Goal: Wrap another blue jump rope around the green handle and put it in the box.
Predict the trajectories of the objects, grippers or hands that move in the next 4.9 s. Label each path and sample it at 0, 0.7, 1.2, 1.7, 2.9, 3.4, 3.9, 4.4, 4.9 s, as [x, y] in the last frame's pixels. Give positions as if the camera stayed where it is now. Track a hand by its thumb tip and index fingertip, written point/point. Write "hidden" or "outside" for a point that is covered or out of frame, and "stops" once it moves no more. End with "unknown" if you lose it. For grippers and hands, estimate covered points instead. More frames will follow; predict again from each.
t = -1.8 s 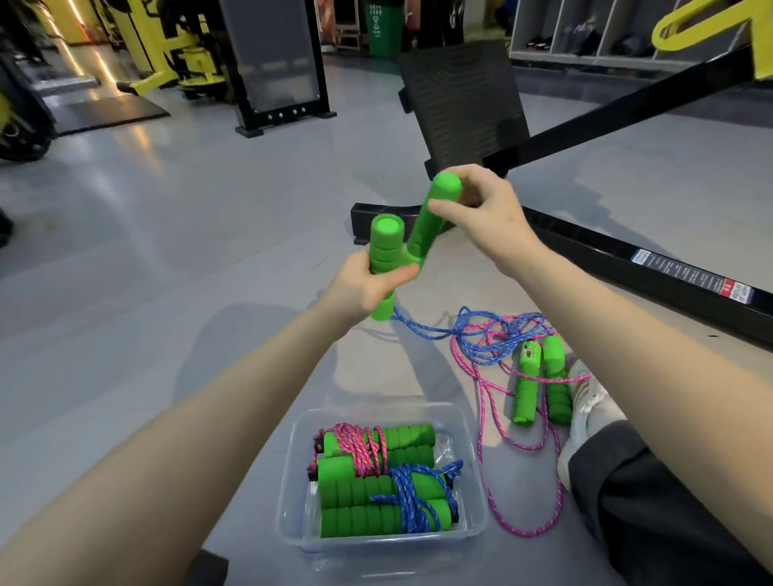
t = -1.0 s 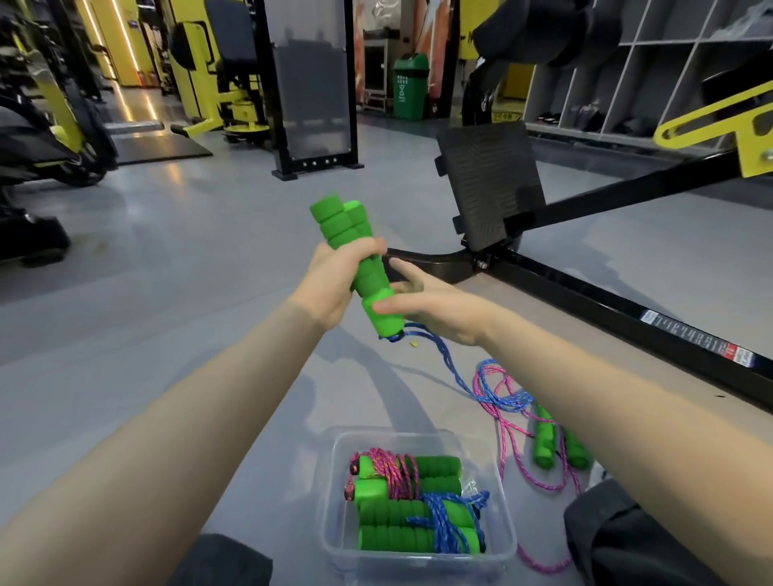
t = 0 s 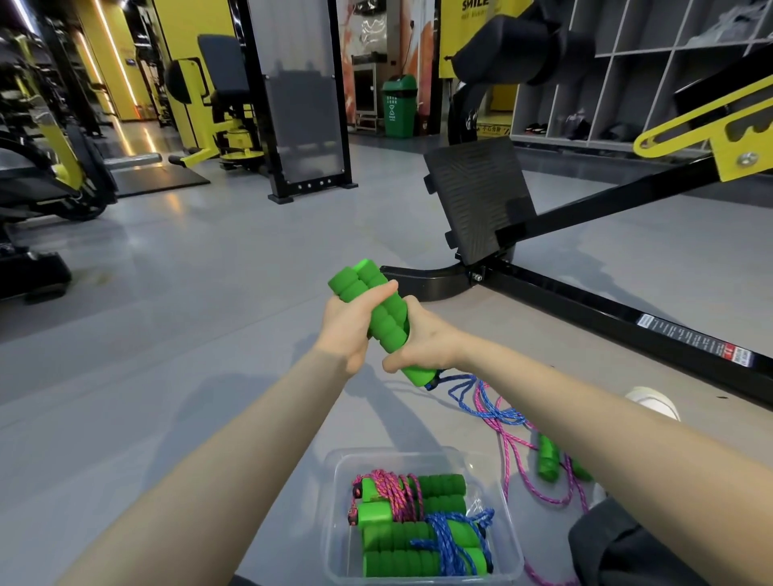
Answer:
blue jump rope with green handles: [386, 323] [364, 301] [381, 344] [344, 305] [351, 313] [345, 274] [375, 310] [333, 289] [362, 268]
left hand: [398, 284]/[391, 285] [364, 242]/[365, 240] [407, 303]/[406, 300] [342, 267]/[335, 268] [362, 265]/[357, 263] [331, 227]/[328, 233] [387, 257]/[388, 258] [329, 240]/[312, 240] [347, 214]/[351, 220]
right hand: [381, 365]/[392, 324] [379, 408]/[403, 417] [420, 358]/[433, 354] [376, 322]/[384, 324] [415, 300]/[434, 307] [330, 360]/[338, 380] [404, 342]/[405, 351] [361, 317]/[372, 332] [342, 367]/[354, 388]

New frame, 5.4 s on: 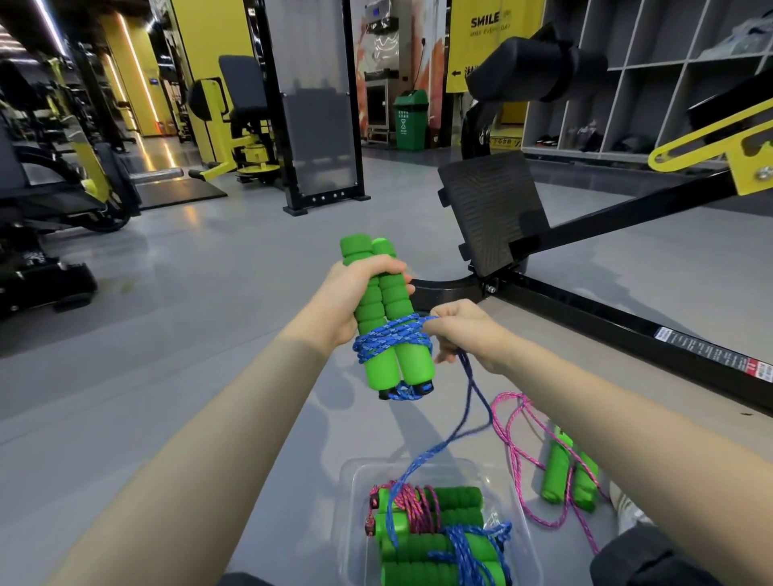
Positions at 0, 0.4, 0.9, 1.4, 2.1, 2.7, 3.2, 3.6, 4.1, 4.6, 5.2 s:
blue jump rope with green handles: [386, 317] [366, 297] [382, 282] [391, 317] [368, 299] [356, 287] [386, 310] [377, 305] [370, 295] [383, 299] [379, 314]
left hand: [404, 267]/[403, 266] [371, 252]/[357, 253] [366, 232]/[364, 235] [403, 267]/[401, 267] [363, 243]/[345, 245] [327, 244]/[326, 254] [396, 253]/[396, 256] [381, 251]/[373, 251] [370, 239]/[364, 241] [394, 245]/[394, 248] [385, 261]/[381, 264]
right hand: [422, 333]/[438, 333] [407, 295]/[411, 307] [350, 362]/[352, 387] [416, 342]/[429, 351] [396, 312]/[396, 333] [351, 344]/[357, 363] [423, 383]/[419, 396] [424, 316]/[426, 326] [405, 287]/[406, 286] [408, 273]/[415, 256] [393, 311]/[384, 310]

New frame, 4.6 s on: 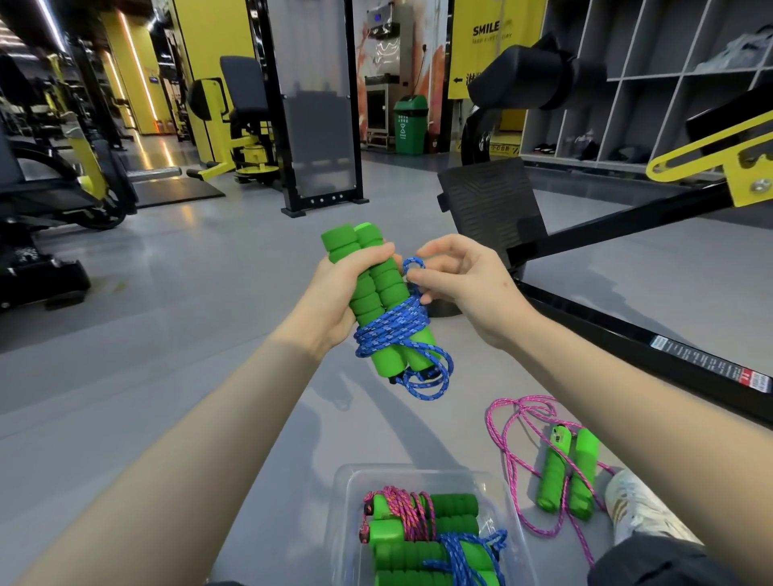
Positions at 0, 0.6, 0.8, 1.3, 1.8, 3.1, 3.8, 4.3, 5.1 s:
blue jump rope with green handles: [383, 303] [378, 318] [368, 316] [367, 317] [370, 322] [408, 420] [431, 501] [421, 507] [424, 506]
left hand: [395, 249]/[394, 252] [385, 265]/[381, 268] [371, 264]/[365, 266] [372, 266]/[365, 268] [372, 272]/[364, 274] [396, 412]/[392, 395] [407, 527]/[400, 488] [389, 534]/[379, 485] [397, 518]/[385, 482]
right hand: [408, 277]/[416, 261] [392, 316]/[383, 315] [387, 359]/[380, 315] [401, 337]/[379, 325] [402, 338]/[386, 322] [438, 474]/[415, 393] [465, 525]/[445, 451] [456, 499]/[447, 464] [474, 523]/[474, 503]

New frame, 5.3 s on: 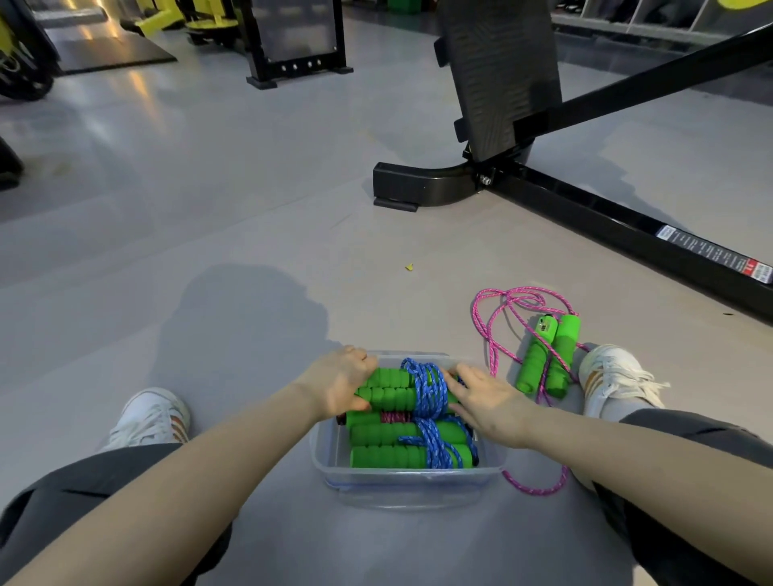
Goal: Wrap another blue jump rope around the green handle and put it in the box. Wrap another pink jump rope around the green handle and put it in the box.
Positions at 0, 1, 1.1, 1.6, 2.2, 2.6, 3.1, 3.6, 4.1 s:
pink jump rope with green handles: [548, 354] [563, 344] [565, 344] [551, 348] [545, 276] [557, 180] [541, 173] [485, 159] [451, 179]
left hand: [373, 401]/[370, 367] [491, 331]/[472, 320] [495, 337]/[476, 325] [485, 335]/[470, 324] [502, 295]/[488, 288] [479, 216]/[476, 214] [422, 173]/[425, 198] [429, 195]/[409, 211] [435, 171]/[446, 199]
right hand: [444, 401]/[437, 363] [560, 355]/[559, 357] [552, 349]/[545, 357] [521, 348]/[552, 352] [501, 293]/[511, 278] [506, 188]/[523, 172] [503, 159]/[516, 163] [493, 182]/[521, 184] [439, 185]/[460, 204]

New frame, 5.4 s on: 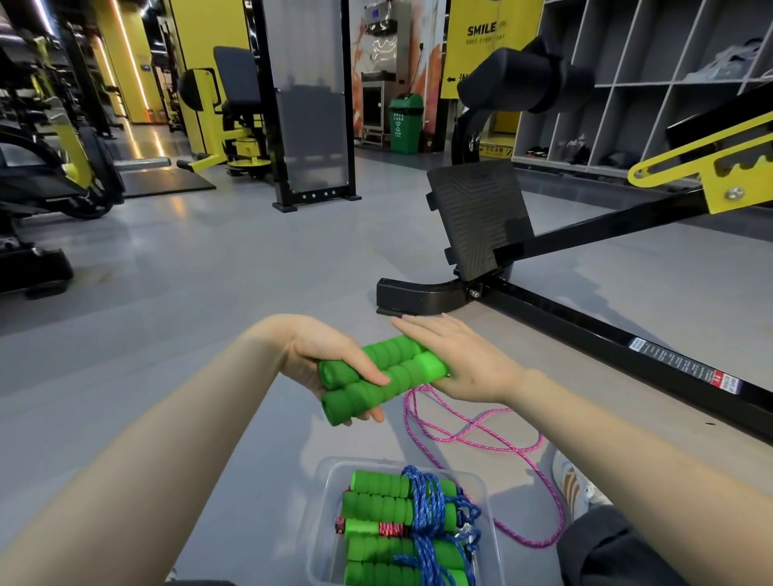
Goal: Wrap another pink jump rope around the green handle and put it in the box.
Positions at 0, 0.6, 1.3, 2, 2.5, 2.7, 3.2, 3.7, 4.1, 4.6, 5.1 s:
pink jump rope with green handles: [384, 376] [399, 371] [404, 323] [377, 305] [381, 372] [404, 393] [384, 332] [350, 387] [399, 408] [362, 318] [370, 384]
left hand: [387, 383]/[391, 393] [409, 391]/[410, 382] [410, 346]/[414, 341] [391, 332]/[387, 323] [383, 401]/[379, 387] [391, 422]/[397, 409] [383, 348]/[388, 353] [363, 412]/[355, 402] [373, 448]/[387, 428] [379, 331]/[374, 336] [374, 402]/[377, 393]
right hand: [419, 371]/[394, 317] [436, 361]/[421, 331] [436, 352]/[436, 362] [439, 357]/[442, 368] [435, 339]/[420, 354] [445, 321]/[419, 330] [405, 346]/[405, 370] [415, 374]/[405, 387] [431, 362]/[406, 348] [411, 383]/[409, 377] [416, 302]/[439, 335]

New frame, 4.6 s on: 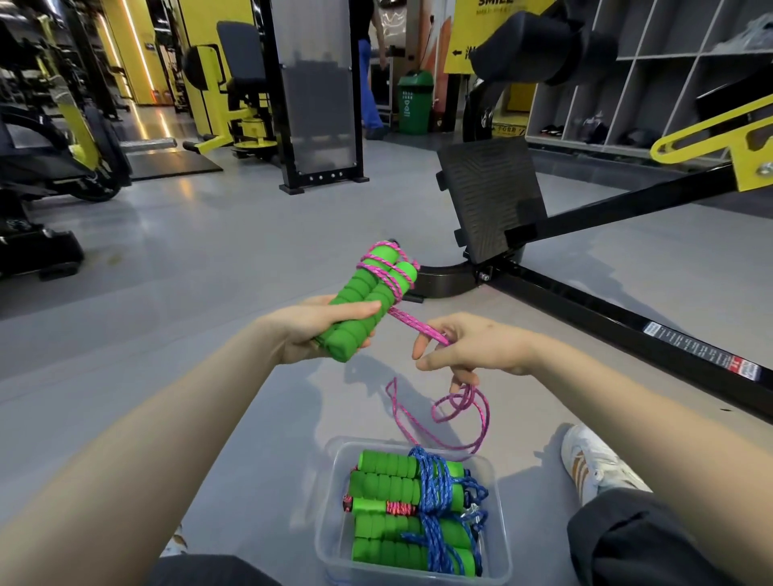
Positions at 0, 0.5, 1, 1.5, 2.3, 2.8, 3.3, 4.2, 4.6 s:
pink jump rope with green handles: [370, 298] [377, 365] [416, 328] [356, 305] [411, 308] [367, 334] [411, 386] [394, 293] [394, 310]
left hand: [387, 311]/[381, 316] [381, 383]/[384, 375] [401, 345]/[414, 342] [372, 320]/[367, 307] [410, 328]/[412, 319] [379, 353]/[376, 339] [393, 404]/[412, 394] [399, 303]/[401, 293] [409, 320]/[404, 307]
right hand: [420, 365]/[418, 359] [426, 281]/[449, 315] [440, 334]/[454, 340] [415, 325]/[423, 346] [441, 312]/[441, 345] [430, 330]/[439, 341] [450, 311]/[461, 317] [445, 312]/[438, 325] [449, 309]/[467, 319]

